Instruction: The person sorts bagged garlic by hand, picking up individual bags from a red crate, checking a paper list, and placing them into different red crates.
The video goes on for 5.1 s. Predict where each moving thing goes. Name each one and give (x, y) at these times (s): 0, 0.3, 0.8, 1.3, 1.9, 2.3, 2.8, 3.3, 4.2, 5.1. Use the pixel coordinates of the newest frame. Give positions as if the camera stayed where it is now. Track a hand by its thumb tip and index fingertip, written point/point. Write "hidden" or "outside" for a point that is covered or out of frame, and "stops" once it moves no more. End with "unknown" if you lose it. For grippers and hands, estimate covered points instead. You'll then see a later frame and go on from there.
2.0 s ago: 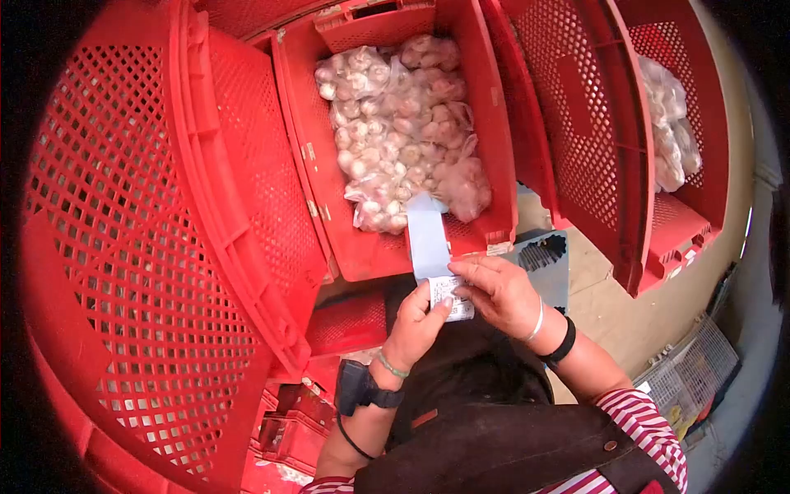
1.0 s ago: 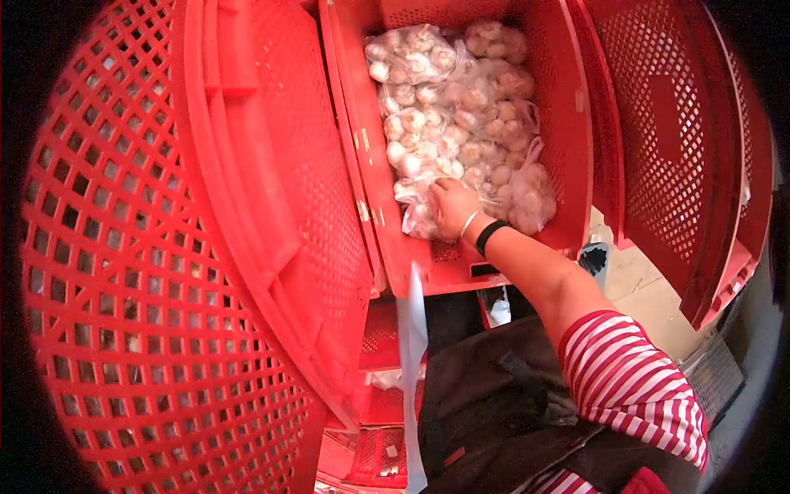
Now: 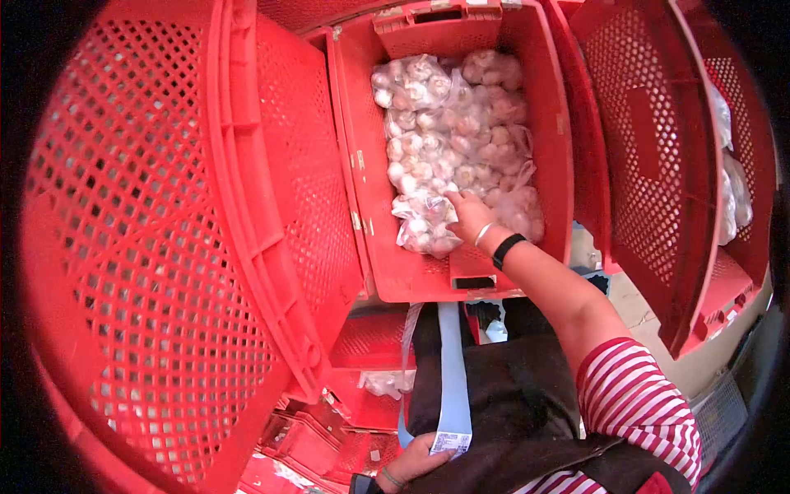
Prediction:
strip of sticker labels: (453, 395) (431, 392) (433, 393) (429, 403) (444, 375) (433, 361) (443, 358) (474, 409) outside (438, 364)
plastic bag of garlic: (427, 224) (424, 223) (430, 221) (738, 256) (736, 195) (736, 195) hidden hidden hidden hidden
plastic bag of garlic: (521, 212) (521, 212) (521, 212) (521, 212) (521, 212) (521, 212) (514, 212) (536, 258) hidden hidden
left hand: (454, 453)/(458, 440) (428, 447)/(433, 440) (431, 452)/(439, 441) (433, 444)/(435, 432) (458, 394)/(461, 379) (429, 396)/(433, 384) (445, 402)/(449, 389) (464, 456)/(468, 444) outside/(568, 481) (430, 403)/(433, 394)
right hand: (451, 223)/(449, 196) (431, 219)/(433, 204) (423, 256)/(445, 239) unknown

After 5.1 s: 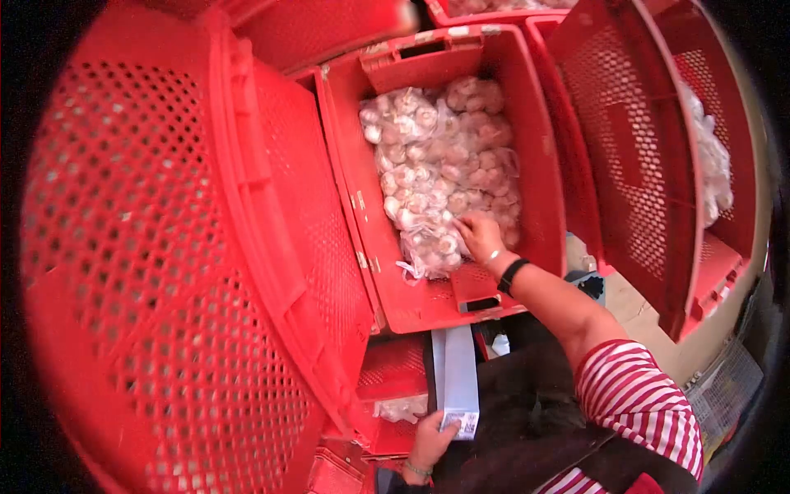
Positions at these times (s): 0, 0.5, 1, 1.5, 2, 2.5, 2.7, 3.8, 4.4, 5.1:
strip of sticker labels: (459, 385) (442, 377) (485, 396) (537, 434) (546, 457) (463, 392) (450, 382) (526, 425) (574, 450) (453, 365)
plastic bag of garlic: (413, 198) (413, 198) (422, 217) (708, 234) (714, 170) (714, 170) (714, 170) (714, 170) hidden hidden
plastic bag of garlic: (432, 249) (432, 249) (432, 249) (432, 249) (432, 249) (432, 249) (432, 249) (672, 224) (736, 174) (736, 174)
left hand: (458, 422)/(459, 413) (442, 415)/(445, 403) (485, 447)/(489, 439) (536, 458)/(538, 441) (554, 454)/(559, 435) (461, 418)/(461, 409) (451, 410)/(452, 402) (529, 462)/(534, 447) (561, 446)/(571, 429) (450, 387)/(451, 376)
right hand: (456, 222)/(461, 223) (441, 214)/(431, 201) (430, 253)/(429, 232) unknown

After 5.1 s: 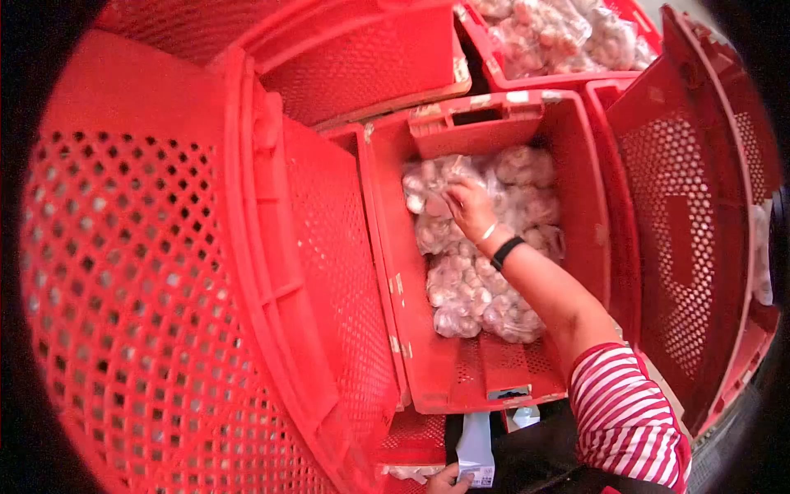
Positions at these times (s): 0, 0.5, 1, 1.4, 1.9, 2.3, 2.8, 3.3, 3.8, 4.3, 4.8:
strip of sticker labels: (475, 454) (482, 452) outside hidden outside (495, 466) (482, 451) outside outside hidden outside
plastic bag of garlic: (441, 184) (441, 185) (583, 398) (730, 330) stops
plastic bag of garlic: hidden hidden (499, 220) (499, 220) (499, 220) (499, 220) (499, 220) (510, 301) (748, 339) (724, 228) (724, 228)
left hand: (469, 475)/(472, 464) (477, 479)/(483, 470) outside unknown
right hand: (447, 194)/(448, 192) (444, 199)/(439, 190) (631, 475)/(648, 432) unknown

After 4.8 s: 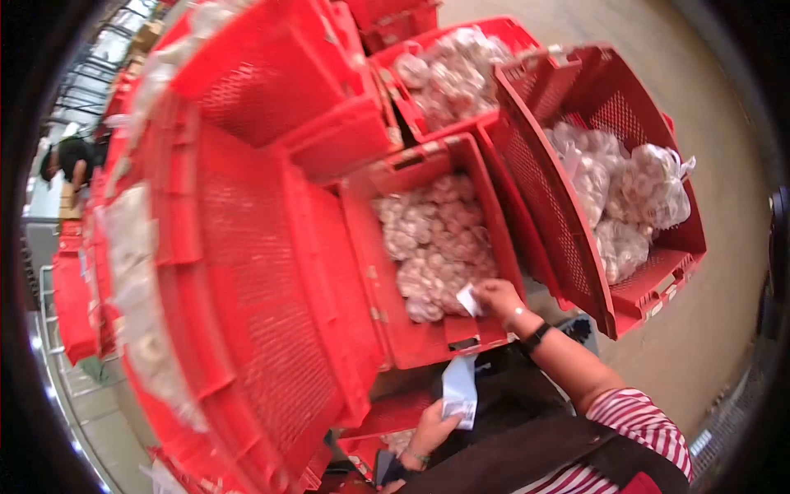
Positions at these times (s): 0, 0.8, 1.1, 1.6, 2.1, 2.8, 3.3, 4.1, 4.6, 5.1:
strip of sticker labels: (459, 393) (449, 377) (454, 383) (481, 401) (526, 424) (494, 412) (507, 402) (487, 406) (493, 400) (502, 400)
plastic bag of garlic: (658, 185) (658, 185) (658, 185) (658, 185) (644, 158) (623, 123) (587, 126) stops
plastic bag of garlic: (459, 216) (459, 216) (461, 217) (482, 273) (685, 206) hidden hidden hidden hidden hidden
plastic bag of garlic: hidden hidden hidden hidden hidden hidden hidden (626, 160) (619, 158) (614, 149)
left hand: (462, 413)/(463, 403) (450, 397)/(452, 387) (454, 405)/(457, 396) (484, 437)/(489, 426) (521, 440)/(528, 423) (483, 436)/(484, 417) (497, 425)/(495, 409) (472, 433)/(468, 418) (481, 434)/(478, 419) (494, 428)/(491, 420)
right hand: (474, 292)/(475, 298) (445, 221)/(441, 208) (447, 221)/(442, 213) (512, 261)/(512, 241) (703, 220)/(713, 185) (666, 151)/(662, 137) (651, 191)/(650, 190) (621, 156)/(633, 153) (613, 173)/(628, 157) (613, 170)/(628, 154)

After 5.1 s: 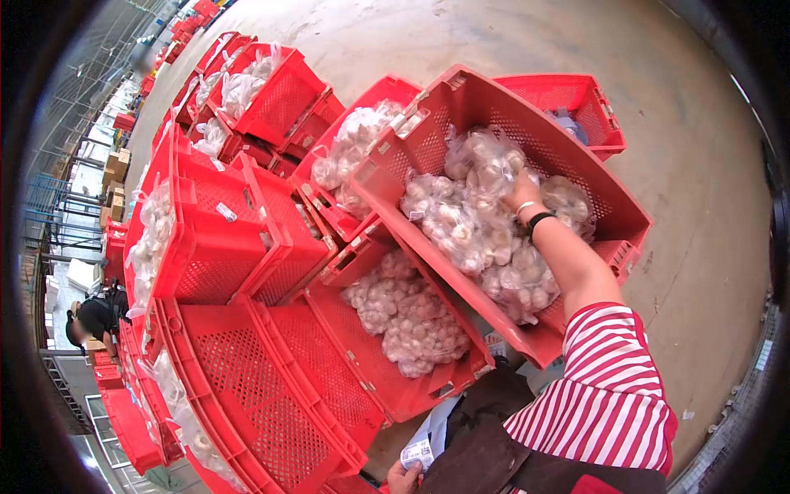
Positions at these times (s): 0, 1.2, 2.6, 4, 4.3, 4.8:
strip of sticker labels: (425, 442) (395, 446) (419, 433) (412, 456) (418, 445) (435, 432)
plastic bag of garlic: (499, 177) (463, 151) hidden (451, 158) stops
plastic bag of garlic: hidden (381, 368) (437, 304) (494, 177) (494, 177) hidden
left hand: (417, 463)/(419, 457) (401, 456)/(398, 444) (419, 451)/(422, 448) (420, 459)/(421, 447) (420, 454)/(423, 447) (436, 449)/(439, 446)
right hand: (504, 199)/(518, 170) (420, 259)/(412, 232) (418, 315)/(418, 307) (420, 464)/(406, 454) (412, 417)/(415, 417) (400, 320)/(399, 317)

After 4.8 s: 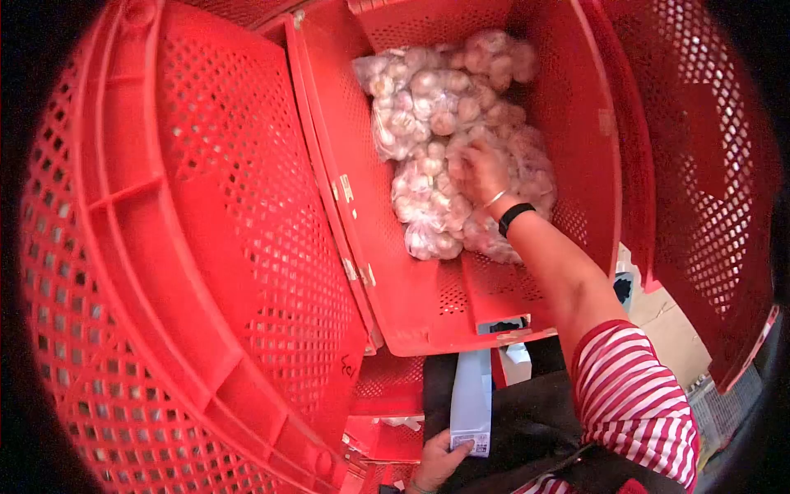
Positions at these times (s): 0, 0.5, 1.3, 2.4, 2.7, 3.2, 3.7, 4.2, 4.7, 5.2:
strip of sticker labels: (470, 405) (487, 419) hidden (485, 408) (491, 409) outside hidden outside (480, 421) (459, 398)
plastic bag of garlic: (496, 235) (496, 235) (496, 235) (496, 235) (499, 228) (619, 356) hidden hidden hidden hidden
left hand: (472, 443)/(473, 432) (487, 462)/(489, 449) unknown
right hand: (467, 155)/(464, 149) (476, 184)/(481, 179) unknown

